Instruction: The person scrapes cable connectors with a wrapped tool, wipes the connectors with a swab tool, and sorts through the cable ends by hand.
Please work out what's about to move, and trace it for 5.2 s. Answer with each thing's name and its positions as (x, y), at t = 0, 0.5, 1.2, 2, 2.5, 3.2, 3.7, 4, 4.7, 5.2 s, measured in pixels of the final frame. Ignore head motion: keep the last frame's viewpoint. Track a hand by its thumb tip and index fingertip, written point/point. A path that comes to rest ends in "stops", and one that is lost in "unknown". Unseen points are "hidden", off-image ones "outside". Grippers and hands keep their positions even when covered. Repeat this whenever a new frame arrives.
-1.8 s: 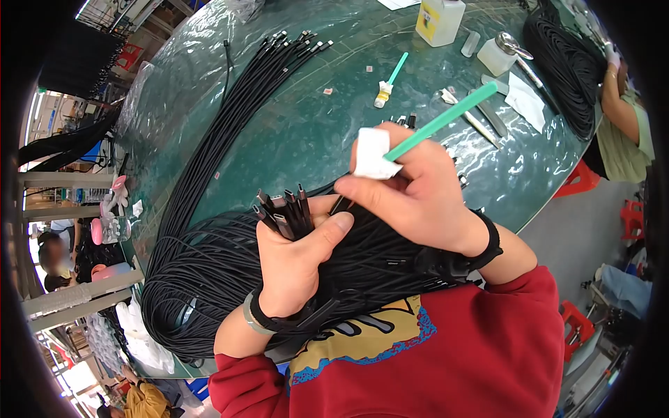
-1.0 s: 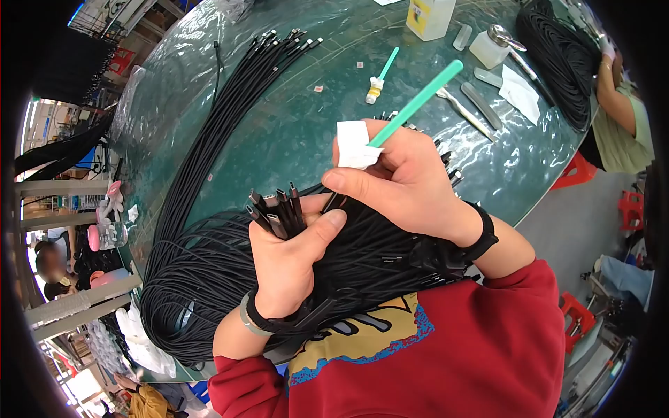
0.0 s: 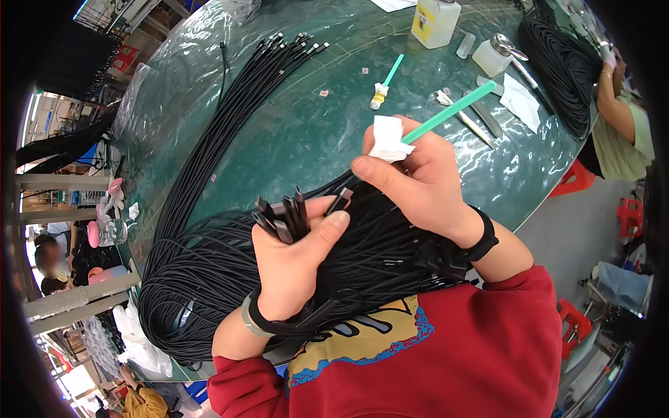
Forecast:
green stick wrapped in white cloth: (418, 132) (418, 122) (404, 153) (401, 161) (429, 122) (426, 116) (411, 151) (414, 133) (419, 126) (393, 163)
handful of black cables with connectors: (290, 222) (294, 212) (300, 209) (294, 199) (286, 193) (290, 209) (300, 205) (301, 205) (300, 206) (293, 191)
left hand: (341, 215)/(340, 203) (337, 215)/(341, 198) (334, 210)/(338, 187) (323, 201)/(347, 201) (308, 194)/(342, 178) (320, 201)/(340, 191) (335, 202)/(344, 181) (336, 203)/(347, 185) (338, 204)/(349, 189) (317, 187)/(341, 196)
right hand: (355, 174)/(366, 164) (363, 157)/(365, 143) (345, 180)/(357, 169) (349, 186)/(352, 176) (376, 152)/(375, 139) (380, 138)/(378, 135) (355, 173)/(362, 155) (355, 166)/(363, 150) (363, 155)/(368, 142) (344, 184)/(352, 169)

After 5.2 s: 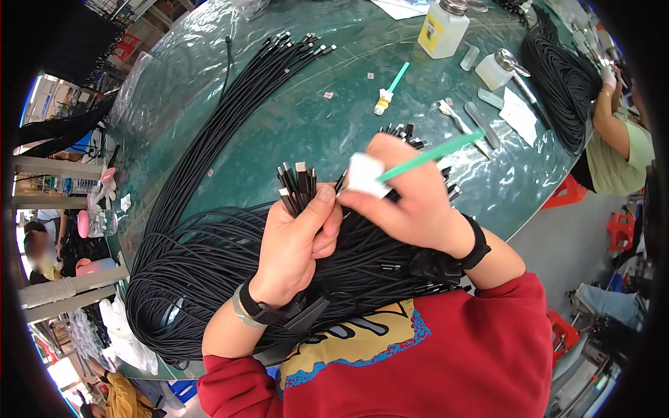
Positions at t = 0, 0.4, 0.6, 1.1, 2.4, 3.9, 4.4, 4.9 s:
green stick wrapped in white cloth: (401, 168) (408, 150) (422, 130) (397, 138) (422, 130) outside outside outside
handful of black cables with connectors: (299, 190) (299, 189) (300, 188) hidden (305, 194) (325, 195) (318, 195) (309, 191)
right hand: (352, 186)/(361, 171) (354, 169)/(367, 157) (365, 158)/(375, 146) (363, 169)/(369, 156) (364, 157)/(376, 146) outside outside outside

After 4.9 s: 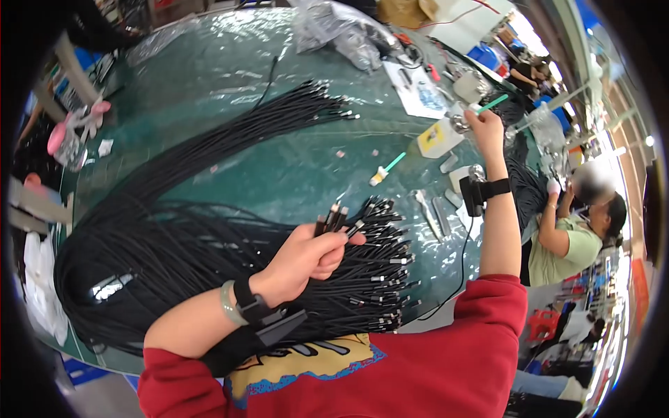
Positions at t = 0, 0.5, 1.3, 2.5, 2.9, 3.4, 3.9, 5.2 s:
green stick wrapped in white cloth: (482, 110) (479, 110) (404, 210) (412, 198) (414, 208) (391, 218) (400, 207) (415, 204)
handful of black cables with connectors: (333, 222) (334, 222) (329, 222) (331, 225) (323, 213) (325, 214) (326, 215) (330, 218)
left hand: (342, 233)/(357, 240) (345, 234)/(358, 243) (343, 231)/(352, 228) (349, 233)/(354, 231) (339, 220)/(348, 231) (340, 220)/(350, 237) (340, 220)/(349, 237) (347, 222)/(355, 226)
right hand: (466, 113)/(477, 125) (465, 112)/(475, 124) (369, 224)/(372, 213) (379, 211)/(384, 204) (378, 221)/(383, 213) (367, 220)/(376, 212) (373, 218)/(378, 212) (385, 214)/(388, 206)

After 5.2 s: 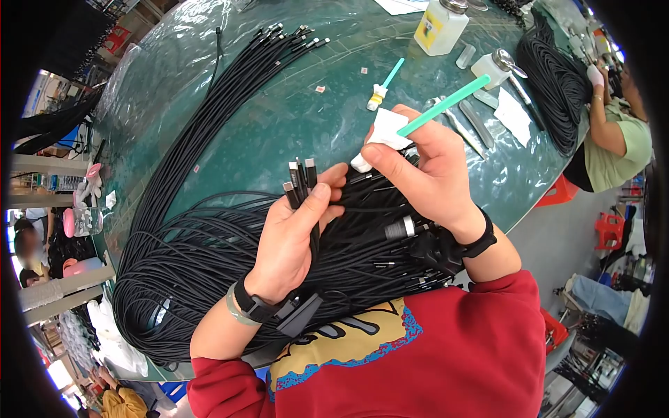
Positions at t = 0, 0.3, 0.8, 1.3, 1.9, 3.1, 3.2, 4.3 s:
green stick wrapped in white cloth: (413, 125) (409, 121) (387, 141) (383, 133) (394, 122) (381, 132) (379, 134) (386, 136)
handful of black cables with connectors: (301, 184) (296, 188) (311, 196) (315, 196) (309, 194) (306, 194) (307, 194) (305, 203)
left hand: (320, 183)/(345, 178) (313, 181)/(337, 167) (340, 196)/(355, 199) (341, 197)/(358, 190) (338, 199)/(359, 192) (340, 198)/(346, 188) (343, 200)/(349, 190) (340, 201)/(342, 190)
right hand: (370, 154)/(371, 141) (368, 154)/(367, 137) (353, 171)/(354, 155) (354, 172)/(357, 160) (365, 152)/(365, 141) (353, 168)/(356, 157) stops

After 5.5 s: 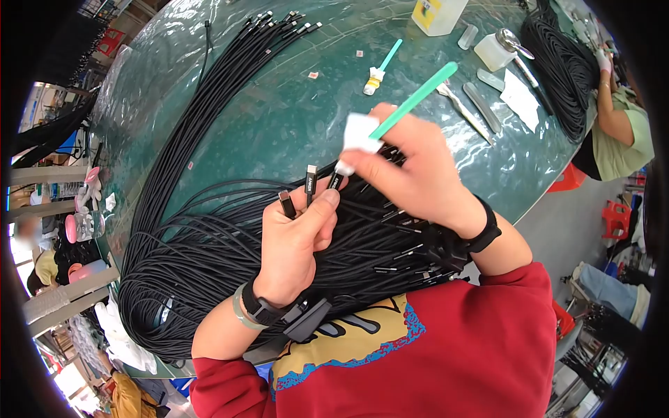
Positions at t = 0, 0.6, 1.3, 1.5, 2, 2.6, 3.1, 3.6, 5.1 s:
green stick wrapped in white cloth: (389, 123) (381, 117) (393, 113) (364, 142) (374, 123) (375, 129) (377, 133) (406, 105) (379, 115)
left hand: (333, 193)/(343, 185) (332, 194)/(342, 182) (318, 183)/(337, 183) (314, 182)/(342, 192) (319, 183)/(342, 192) (319, 183)/(341, 199) (316, 182)/(336, 199) (327, 183)/(337, 166) (334, 191)/(349, 180)
right hand: (351, 158)/(357, 144) (349, 160)/(352, 149) (355, 151)/(363, 137) (339, 180)/(343, 163) (343, 162)/(348, 149) (353, 153)/(358, 142) (343, 175)/(348, 161) (365, 135)/(367, 126) (353, 152)/(355, 137)

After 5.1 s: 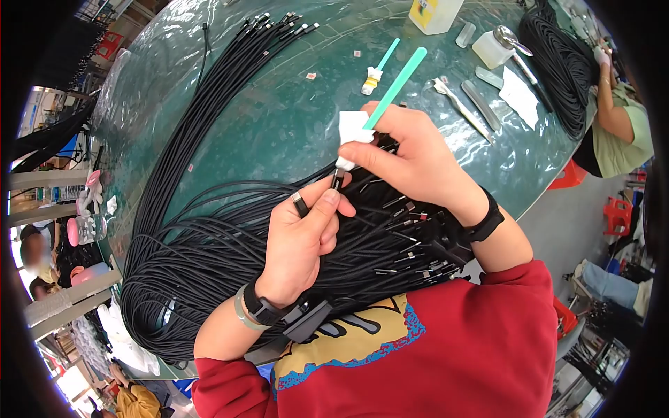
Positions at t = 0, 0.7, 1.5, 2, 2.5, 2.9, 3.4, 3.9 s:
green stick wrapped in white cloth: (376, 115) (365, 124) (365, 140) (366, 125) (367, 129) (377, 124) (366, 133) (403, 101)
left hand: (332, 191)/(348, 180) (334, 193)/(349, 182) (336, 195)/(340, 186) (340, 197)/(341, 187) (340, 195)/(341, 185) (332, 195)/(340, 189) (334, 197)/(334, 183) (338, 211)/(358, 189)
right hand: (351, 152)/(352, 138) (348, 159)/(351, 146) (345, 166)/(345, 152) (342, 168)/(346, 152) (344, 169)/(348, 153) (351, 163)/(354, 152) (341, 167)/(349, 153) (367, 128)/(372, 124)

